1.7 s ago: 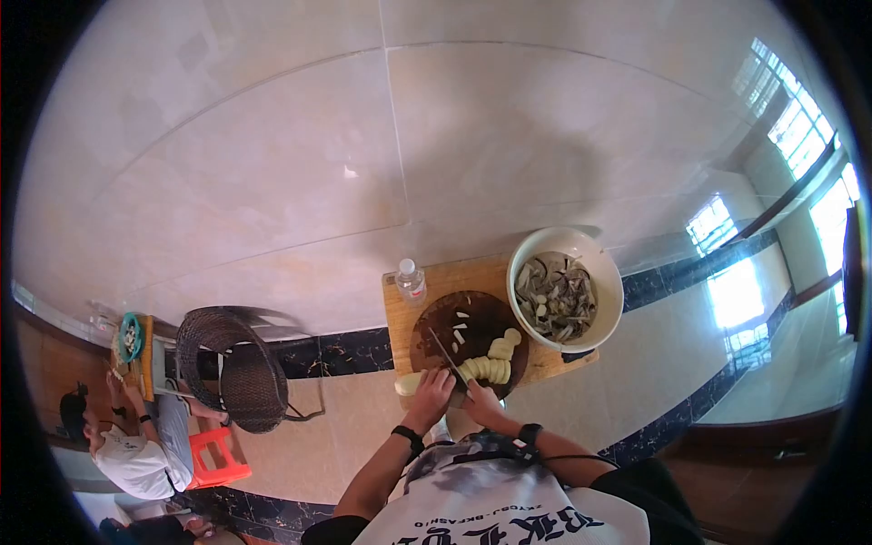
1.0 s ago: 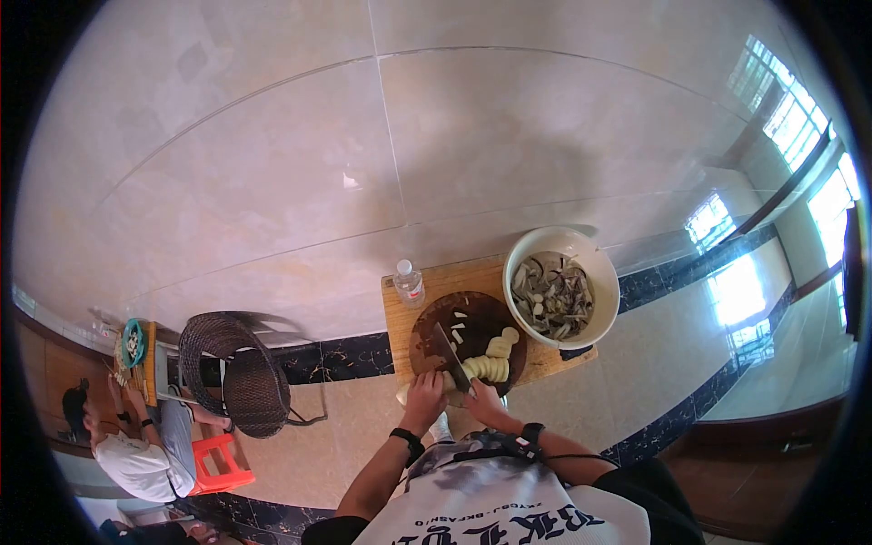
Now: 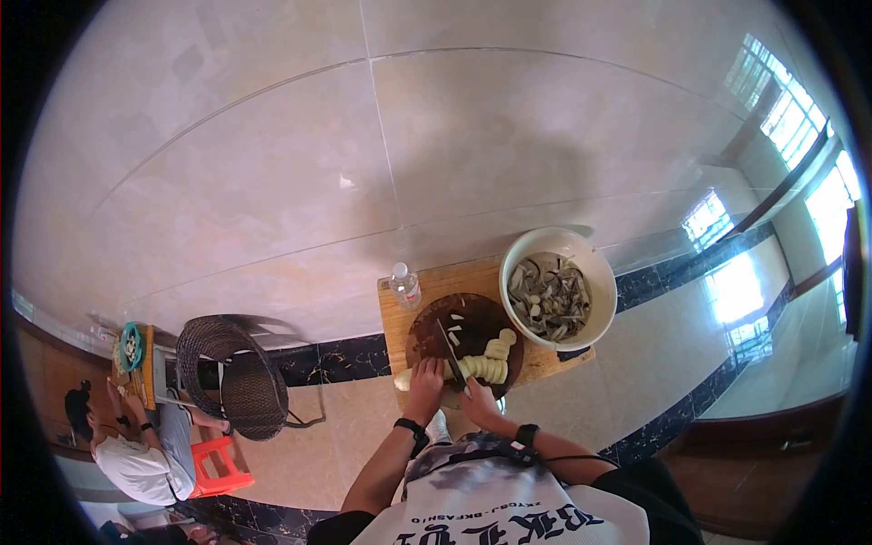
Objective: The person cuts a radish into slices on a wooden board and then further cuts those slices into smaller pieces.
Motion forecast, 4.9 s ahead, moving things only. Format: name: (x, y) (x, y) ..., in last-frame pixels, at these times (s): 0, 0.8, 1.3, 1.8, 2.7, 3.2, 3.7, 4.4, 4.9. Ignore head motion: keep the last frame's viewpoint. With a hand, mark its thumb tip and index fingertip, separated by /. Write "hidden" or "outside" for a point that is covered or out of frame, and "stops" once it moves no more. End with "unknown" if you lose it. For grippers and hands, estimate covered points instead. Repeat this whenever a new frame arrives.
left hand: (439, 378)/(440, 360) (441, 387)/(444, 373) (441, 387)/(443, 376) (440, 385)/(442, 373) (439, 384)/(440, 376) (440, 385)/(439, 380) (437, 382)/(439, 373) (438, 385)/(441, 369) (445, 387)/(447, 376)
right hand: (462, 394)/(468, 389) (457, 396)/(463, 386) (452, 401)/(459, 395) (450, 404)/(457, 396) (446, 402)/(455, 395) (444, 394)/(452, 385) (454, 390)/(458, 383) (457, 399)/(462, 392) (461, 400)/(467, 392)

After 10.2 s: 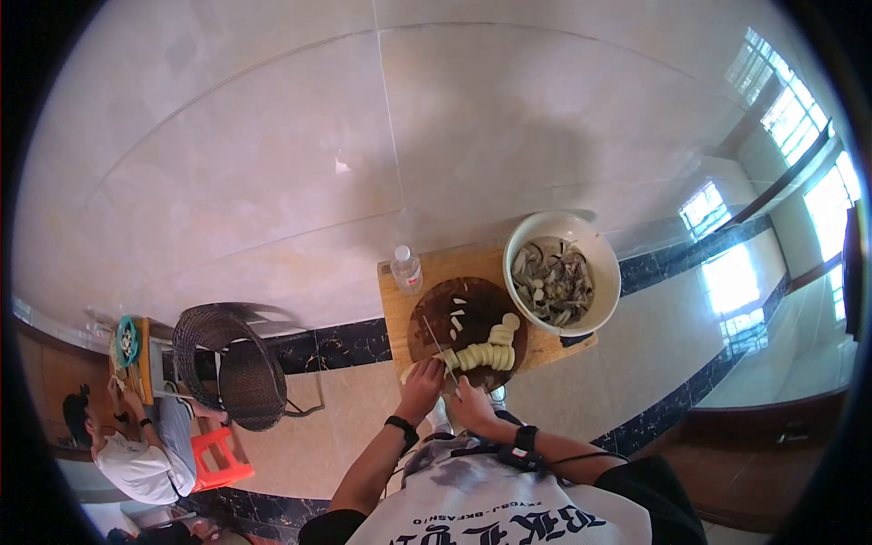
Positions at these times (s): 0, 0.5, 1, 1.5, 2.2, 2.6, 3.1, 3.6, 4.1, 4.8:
right hand: (454, 395)/(461, 387) (452, 396)/(458, 387) (448, 386)/(453, 373) (455, 385)/(457, 373) (451, 398)/(458, 388) (448, 398)/(455, 389) (448, 392)/(454, 383) (449, 390)/(455, 381) (441, 380)/(450, 373) (439, 380)/(451, 373)

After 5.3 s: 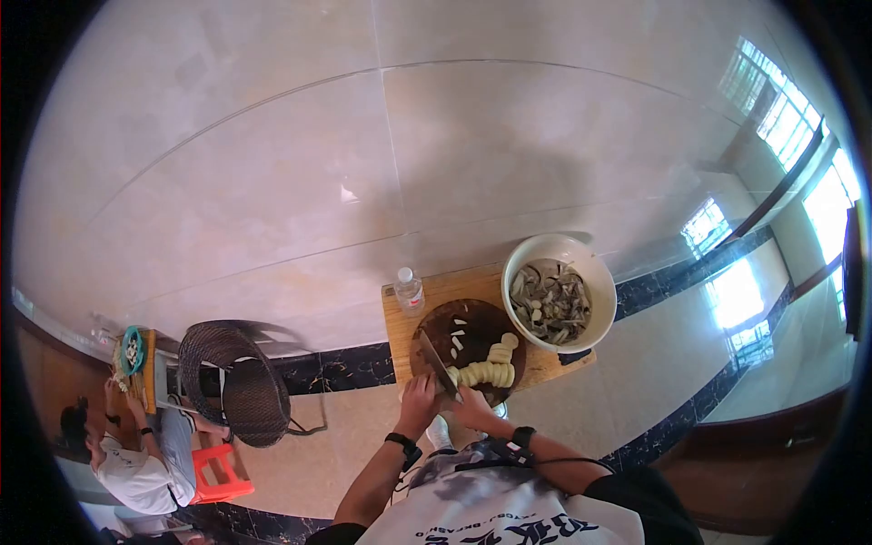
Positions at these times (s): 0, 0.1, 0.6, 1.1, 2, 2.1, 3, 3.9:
kitchen knife: (437, 364) (439, 364) (441, 369) (444, 362) (467, 361) (468, 360) (458, 375) (497, 356)
long peeled radish: (420, 390) (420, 390) (422, 386) (426, 396) (441, 382) (442, 381) (443, 391) (465, 386)
small stack of radish slices: hidden hidden hidden hidden (442, 362) (442, 362) (442, 362) (476, 338)
left hand: (440, 399)/(434, 373) (438, 396)/(433, 370) (440, 394)/(432, 370) (444, 407)/(441, 385) (453, 397)/(455, 375) (454, 399)/(457, 376) (455, 407)/(455, 386) (480, 347)/(478, 332)
right hand: (450, 403)/(455, 395) (452, 403)/(457, 394) (457, 406)/(461, 400) (455, 402)/(461, 393) (479, 399)/(482, 391) (480, 399)/(483, 391) (467, 408)/(475, 410) (498, 397)/(507, 402)

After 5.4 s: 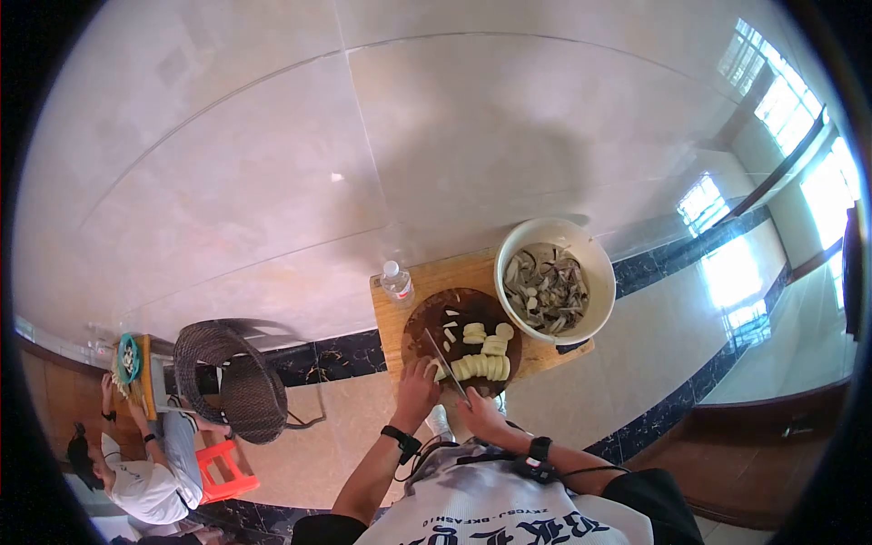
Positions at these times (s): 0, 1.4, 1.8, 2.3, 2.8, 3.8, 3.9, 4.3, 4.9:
left hand: (436, 383)/(435, 365) (438, 388)/(435, 384) (434, 385)/(433, 376) (442, 384)/(441, 375) stops
right hand: (459, 402)/(468, 400) (441, 392)/(450, 387) (450, 394)/(457, 388) (457, 398)/(465, 395) (454, 403)/(462, 400) (451, 403)/(460, 399) (453, 397)/(462, 393) stops

